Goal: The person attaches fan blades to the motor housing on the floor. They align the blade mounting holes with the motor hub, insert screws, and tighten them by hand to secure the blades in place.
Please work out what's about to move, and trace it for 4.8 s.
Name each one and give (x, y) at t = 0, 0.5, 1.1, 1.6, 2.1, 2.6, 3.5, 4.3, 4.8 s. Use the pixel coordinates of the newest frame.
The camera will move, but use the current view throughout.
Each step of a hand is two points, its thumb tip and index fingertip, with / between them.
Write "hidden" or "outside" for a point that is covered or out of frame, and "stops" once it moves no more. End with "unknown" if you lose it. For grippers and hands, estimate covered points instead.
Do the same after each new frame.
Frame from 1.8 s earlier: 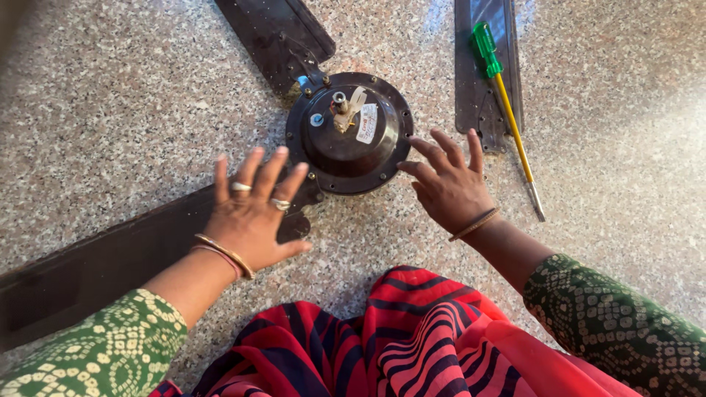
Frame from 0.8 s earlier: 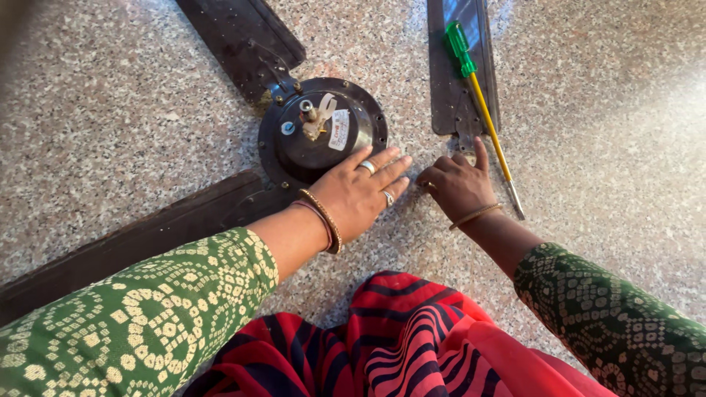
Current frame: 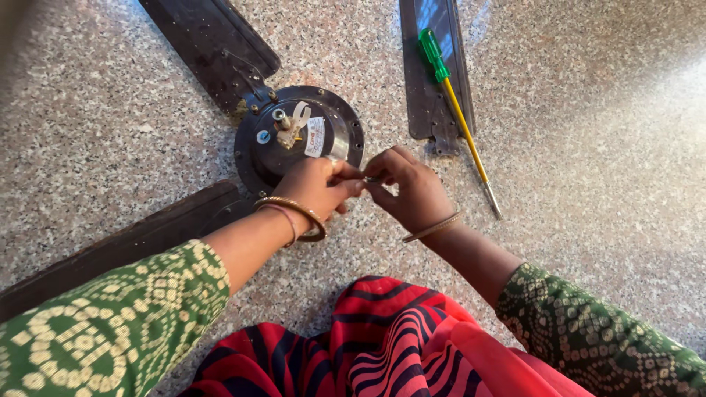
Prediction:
small metal screw: (365, 180) (323, 188) (290, 184) (273, 180) (273, 193) (283, 198) (299, 207) stops
small metal washer: hidden hidden hidden (344, 152) (349, 173) (340, 185) (311, 205) (306, 207) (306, 208)
left hand: (359, 190)/(358, 185) (316, 188)/(317, 188) (273, 184)/(277, 177) (258, 188)/(271, 175) (261, 201)/(275, 186) (269, 206)/(281, 193) (281, 213)/(289, 203) (280, 220)/(288, 207) (283, 219)/(291, 209)
right hand: (370, 188)/(372, 175) (326, 198)/(328, 182) (309, 186)/(317, 169) (364, 151)/(361, 141) (362, 173)/(349, 152) (353, 186)/(338, 159) (327, 199)/(333, 194) (320, 205)/(327, 196) (318, 206)/(325, 193)

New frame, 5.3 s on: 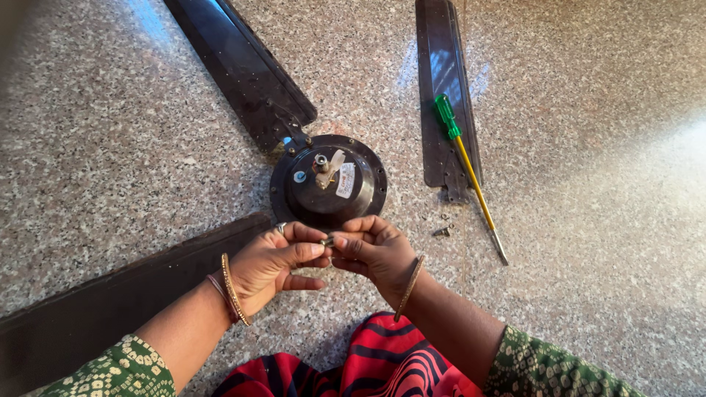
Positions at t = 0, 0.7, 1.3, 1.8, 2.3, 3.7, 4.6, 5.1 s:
dark brown fan blade: (124, 296) (124, 296) (124, 296) (124, 296) (124, 296) (127, 311) (137, 307) (135, 307)
small metal screw: (328, 241) (328, 242) (327, 235) (326, 222) (326, 208) hidden hidden hidden
left hand: (314, 247)/(319, 240) (317, 248)/(322, 241) (321, 246)/(320, 233) (311, 214)/(306, 211) (310, 246)/(300, 211) (258, 311)/(262, 223) (259, 302)/(251, 213) (256, 306)/(252, 215)
right hand: (346, 237)/(350, 227) (341, 243)/(346, 226) (339, 233)/(338, 225) (325, 231)/(319, 208) (331, 216)/(336, 202) (341, 228)/(337, 192) (336, 242)/(332, 212) (334, 240)/(337, 228)

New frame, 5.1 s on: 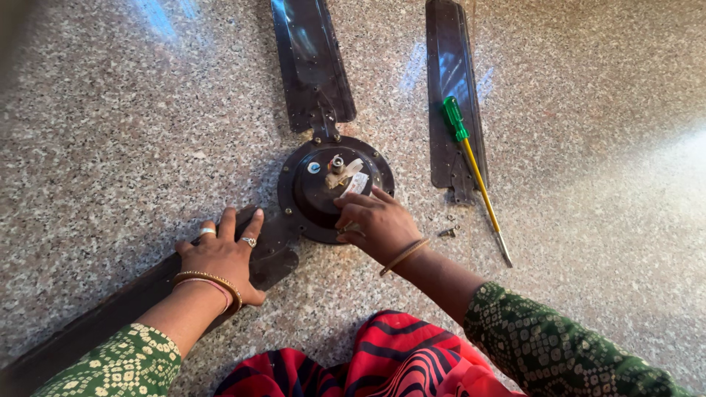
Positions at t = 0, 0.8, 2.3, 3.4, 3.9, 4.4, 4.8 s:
right hand: (341, 241)/(344, 229) (324, 236)/(324, 223) (305, 237)/(307, 228) (312, 229)/(309, 226) stops

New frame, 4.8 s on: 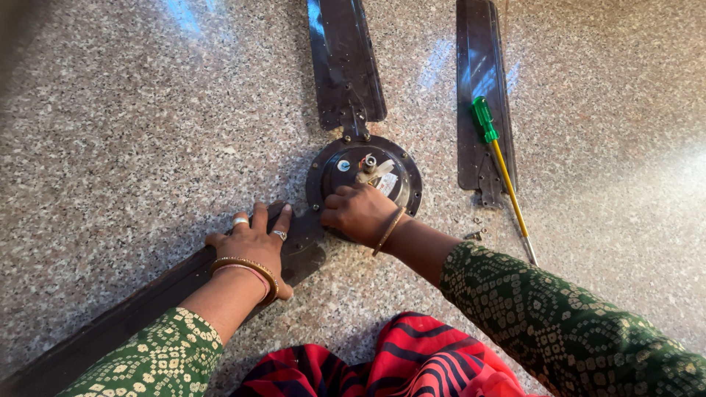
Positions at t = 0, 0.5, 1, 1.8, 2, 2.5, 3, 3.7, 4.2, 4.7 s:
right hand: (338, 222)/(333, 222) (331, 221)/(335, 219) (328, 233)/(331, 215) (331, 231)/(326, 218) (327, 230)/(322, 217) (331, 231)/(327, 218) (329, 241)/(324, 214) (326, 236)/(327, 214) (329, 233)/(329, 214) (333, 227)/(328, 218)

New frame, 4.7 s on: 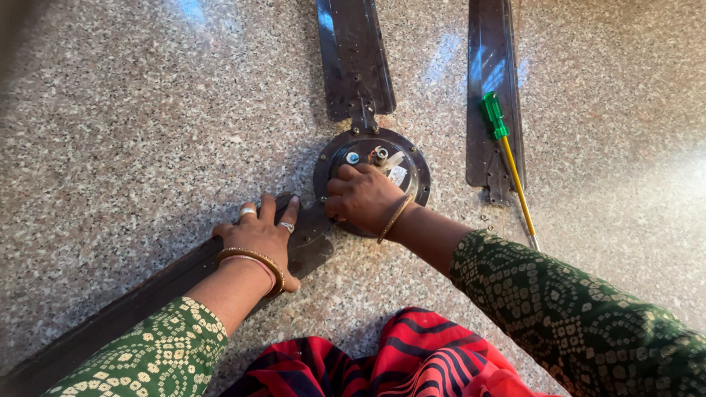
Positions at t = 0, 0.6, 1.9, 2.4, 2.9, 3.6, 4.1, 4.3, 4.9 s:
dark brown fan blade: (180, 289) (179, 290) (217, 296) (252, 295) (266, 297) (269, 300) stops
left hand: (296, 291)/(293, 201) (295, 294)/(293, 201) (308, 296)/(295, 201) (333, 225)/(325, 209) (343, 225)/(328, 217) (341, 230)/(326, 215) (339, 229)/(328, 221) stops
right hand: (339, 221)/(334, 211) (346, 233)/(334, 201) (334, 245)/(327, 246) (336, 246)/(328, 250) (337, 248)/(330, 251) (338, 249)/(331, 255) stops

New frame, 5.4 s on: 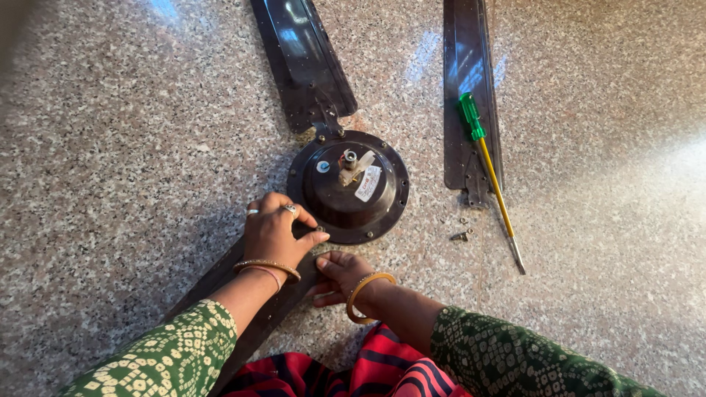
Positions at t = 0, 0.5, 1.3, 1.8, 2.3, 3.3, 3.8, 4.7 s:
left hand: (321, 238)/(306, 228) (316, 236)/(314, 227) (316, 235)/(317, 224) (317, 233)/(307, 226) (323, 235)/(307, 223) (318, 231)/(315, 223) (321, 232)/(312, 223) (316, 285)/(312, 200)
right hand: (319, 258)/(313, 265) (320, 258)/(315, 263) (320, 257)/(313, 263) (319, 256)/(312, 263) (319, 256)/(314, 260) (321, 255)/(315, 261) (321, 255)/(315, 261) (328, 247)/(319, 251)

